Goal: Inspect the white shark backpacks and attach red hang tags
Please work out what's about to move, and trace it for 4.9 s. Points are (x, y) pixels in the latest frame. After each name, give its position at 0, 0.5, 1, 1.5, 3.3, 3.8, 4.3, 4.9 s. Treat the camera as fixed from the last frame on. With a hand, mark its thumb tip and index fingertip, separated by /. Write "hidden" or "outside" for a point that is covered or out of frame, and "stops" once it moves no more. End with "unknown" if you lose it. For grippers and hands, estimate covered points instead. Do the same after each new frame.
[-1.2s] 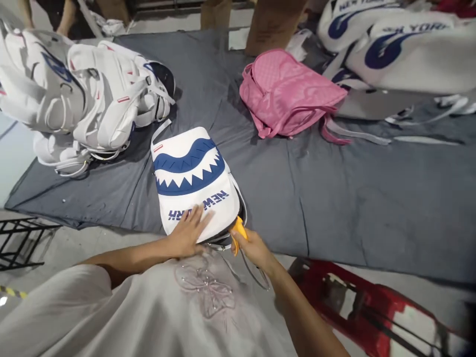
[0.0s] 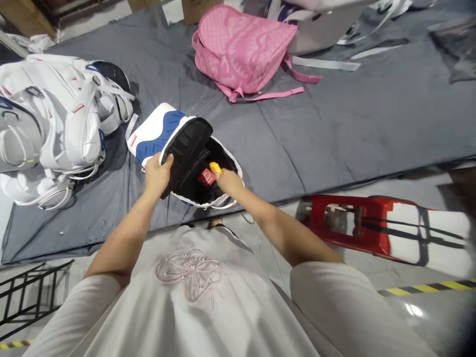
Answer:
white and blue shark backpack: (182, 156) (179, 158) (179, 154) (181, 152) (290, 129) stops
white and blue shark backpack: (74, 127) (74, 127) (74, 127) (74, 127) (74, 127) (63, 137) (144, 182) (138, 184)
orange air blow gun: (216, 170) (250, 167) (255, 170) (255, 183) hidden hidden (248, 126) (195, 146)
left hand: (170, 157)/(169, 165) (170, 156)/(169, 162) (170, 156)/(168, 164) (182, 172)/(183, 171) (104, 146)/(84, 140) (135, 173)/(132, 169) (194, 214)/(193, 195) (157, 210)/(150, 198)
right hand: (216, 169)/(222, 175) (249, 163)/(260, 176) (253, 168)/(267, 179) (252, 180)/(266, 192) unknown

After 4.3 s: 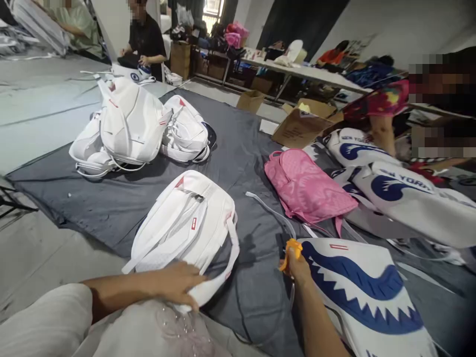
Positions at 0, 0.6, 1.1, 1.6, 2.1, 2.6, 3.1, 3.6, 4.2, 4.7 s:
white and blue shark backpack: (186, 233) (185, 227) (177, 222) (175, 218) (174, 220) (172, 218) (182, 216) (182, 213) (182, 209) (183, 207)
orange air blow gun: (292, 253) (243, 236) (210, 217) (174, 203) (205, 200) (234, 248) (224, 251) (211, 303) (189, 282) (178, 288)
left hand: (201, 305)/(209, 276) (165, 256)/(168, 238) (125, 227)/(139, 234) (130, 224)/(143, 232) (158, 230)/(158, 214) (178, 266)/(182, 248) (180, 243)/(182, 238) unknown
right hand: (289, 246)/(287, 251) (244, 232)/(239, 239) (211, 210)/(213, 224) (165, 213)/(178, 224) (200, 206)/(208, 219) (237, 247)/(241, 263) (234, 244)/(233, 250) (214, 313)/(216, 313) (181, 287)/(187, 291) (172, 294)/(176, 300)

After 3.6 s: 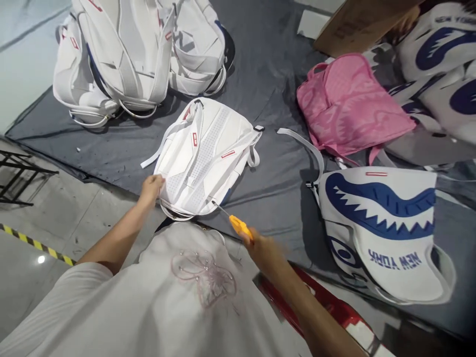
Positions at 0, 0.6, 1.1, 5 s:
white and blue shark backpack: (202, 154) (201, 150) (200, 149) (298, 221)
orange air blow gun: (240, 228) (216, 215) (207, 220) (275, 278)
right hand: (245, 234)/(244, 234) (209, 219)/(214, 222) (203, 224)/(206, 228) outside/(461, 274)

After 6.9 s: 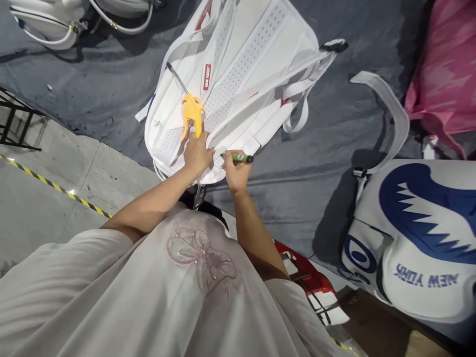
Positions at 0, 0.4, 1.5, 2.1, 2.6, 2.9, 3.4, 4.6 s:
white and blue shark backpack: (234, 84) (234, 87) (237, 90) stops
green pen: (238, 158) (239, 155) (242, 155) (238, 155) (236, 155) (239, 155) (239, 154) (280, 205)
right hand: (226, 151)/(226, 154) (226, 148)/(226, 152) (231, 146)/(229, 152) (226, 148)/(226, 152) (225, 148)/(225, 151) (227, 147)/(227, 151) (225, 148)/(226, 152) (272, 195)/(271, 194)

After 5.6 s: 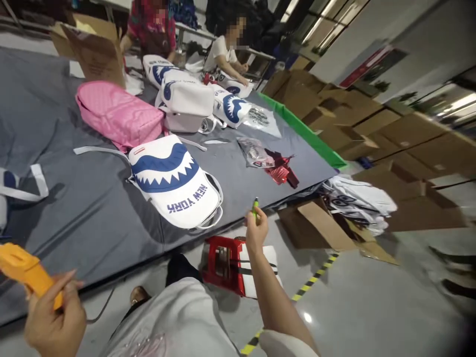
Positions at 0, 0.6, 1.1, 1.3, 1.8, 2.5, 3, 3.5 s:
white and blue shark backpack: (7, 196) (7, 196) (7, 196) (7, 196) (7, 196) outside outside outside
orange air blow gun: (28, 271) (109, 258) (156, 251) outside outside outside outside hidden

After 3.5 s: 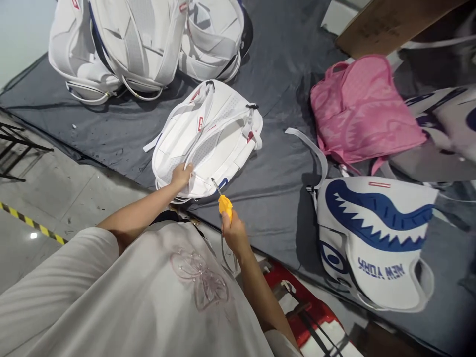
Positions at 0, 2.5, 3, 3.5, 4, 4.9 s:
white and blue shark backpack: (207, 141) (210, 143) (211, 137) (211, 135) (220, 137) (218, 134)
orange air blow gun: hidden (215, 201) (219, 205) (229, 210) (241, 220) (211, 223)
left hand: (190, 163)/(192, 171) (175, 134)/(188, 145) (175, 133)/(188, 148) (182, 143)/(183, 154) (179, 155)/(177, 161) (182, 186)/(197, 170)

